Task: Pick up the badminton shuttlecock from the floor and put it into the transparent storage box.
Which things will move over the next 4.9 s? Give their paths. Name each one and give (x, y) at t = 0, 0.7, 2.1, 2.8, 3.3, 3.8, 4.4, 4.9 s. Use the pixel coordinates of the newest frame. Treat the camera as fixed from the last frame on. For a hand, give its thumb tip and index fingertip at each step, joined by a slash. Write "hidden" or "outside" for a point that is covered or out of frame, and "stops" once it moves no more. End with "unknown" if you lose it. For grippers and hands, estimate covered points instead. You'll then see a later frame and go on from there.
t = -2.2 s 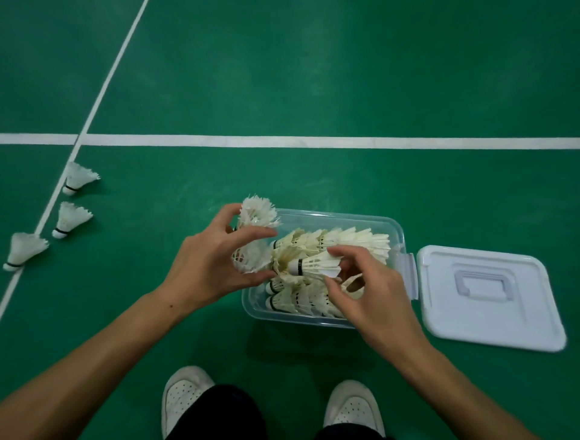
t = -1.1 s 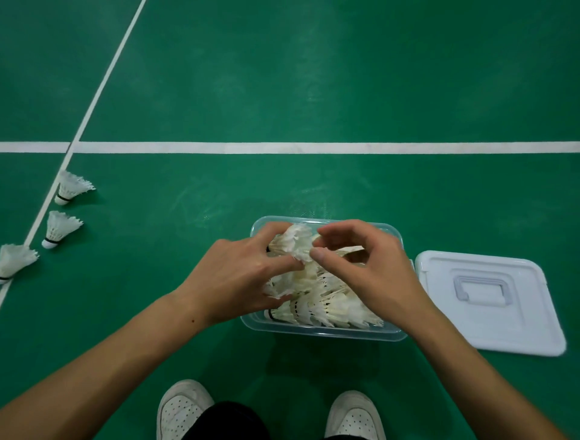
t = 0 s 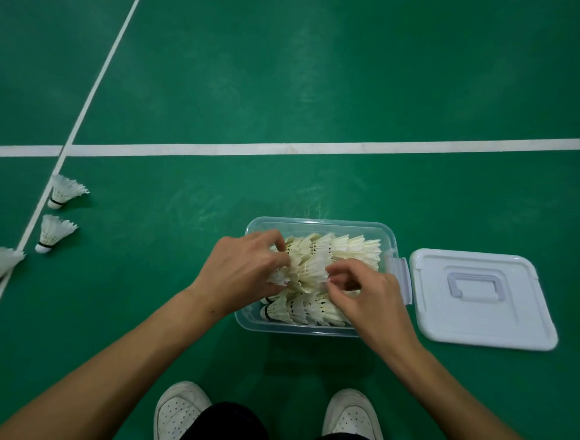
white feather shuttlecock: (279, 277) (308, 269) (332, 275) hidden hidden hidden hidden hidden
white feather shuttlecock: (65, 191) (65, 191) (65, 191) (65, 191) (65, 191) (65, 191) (72, 189) (198, 177)
white feather shuttlecock: (54, 232) (54, 232) (54, 232) (54, 232) (54, 232) (54, 232) (49, 227) (144, 212)
left hand: (288, 293)/(284, 272) (314, 310)/(318, 223) (308, 286)/(305, 250) (211, 233)/(196, 193) (26, 260)/(3, 233) (49, 257)/(19, 224) (53, 238)/(40, 230) (142, 232)/(130, 212)
right hand: (325, 286)/(327, 270) (330, 282)/(329, 251) (344, 292)/(341, 274) (242, 223)/(253, 195) (69, 236)/(77, 206) (44, 208)/(49, 186) (71, 189)/(61, 183) (196, 186)/(185, 172)

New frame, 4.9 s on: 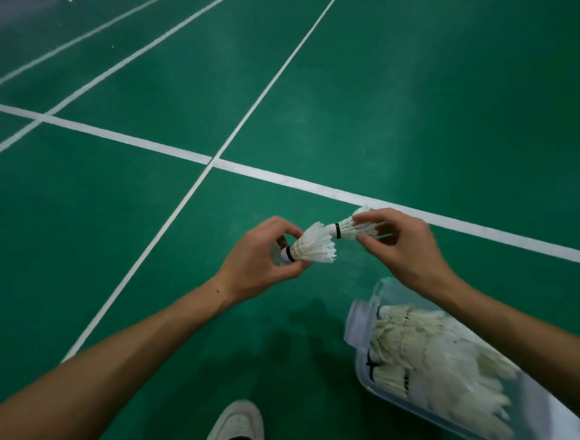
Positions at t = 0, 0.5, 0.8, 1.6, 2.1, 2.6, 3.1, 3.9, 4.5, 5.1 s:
white feather shuttlecock: (353, 226) (520, 326) (514, 383) (486, 370) hidden hidden hidden hidden hidden hidden
white feather shuttlecock: (310, 246) (421, 312) (431, 339) (442, 340) (521, 346) (535, 392) (505, 382) hidden hidden hidden
white feather shuttlecock: hidden hidden hidden hidden hidden hidden hidden hidden outside (527, 391)
left hand: (305, 264)/(299, 242) (419, 336)/(413, 308) (428, 362)/(419, 332) (438, 358)/(429, 337) (516, 363)/(519, 333) (437, 377)/(437, 336) (446, 376)/(445, 333) (577, 311)/(523, 294) (532, 425)/(503, 353) (516, 430)/(500, 359)
right hand: (359, 237)/(354, 221) (537, 349)/(541, 328) (535, 407)/(536, 383) (498, 399)/(510, 356) (539, 377)/(542, 360) (545, 415)/(553, 408) (511, 407)/(518, 388) (499, 368)/(504, 359) outside (542, 414)/(558, 406)

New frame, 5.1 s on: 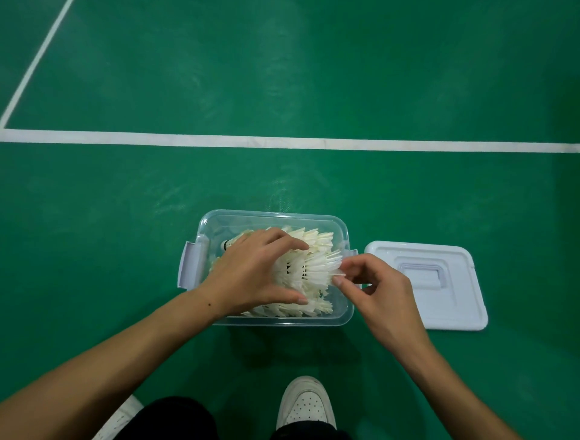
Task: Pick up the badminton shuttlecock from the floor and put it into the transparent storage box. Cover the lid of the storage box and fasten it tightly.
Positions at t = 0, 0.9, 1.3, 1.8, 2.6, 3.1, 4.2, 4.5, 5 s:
white box lid with handle: (425, 284) (425, 284) (425, 284) (428, 287) (452, 272) (364, 239) (276, 268) stops
left hand: (310, 302)/(306, 249) (309, 290)/(302, 251) (321, 292)/(304, 239) (455, 296)/(430, 244) (457, 270)/(416, 228) (305, 233)/(291, 191) (209, 262)/(187, 237) (210, 261)/(191, 260) (204, 261)/(205, 259)
right hand: (335, 280)/(341, 270) (329, 287)/(331, 266) (359, 285)/(370, 255) (472, 281)/(485, 265) (508, 284)/(532, 271) (437, 245)/(462, 219) (336, 269)/(353, 251) (333, 265)/(346, 269) (337, 268)/(340, 272)

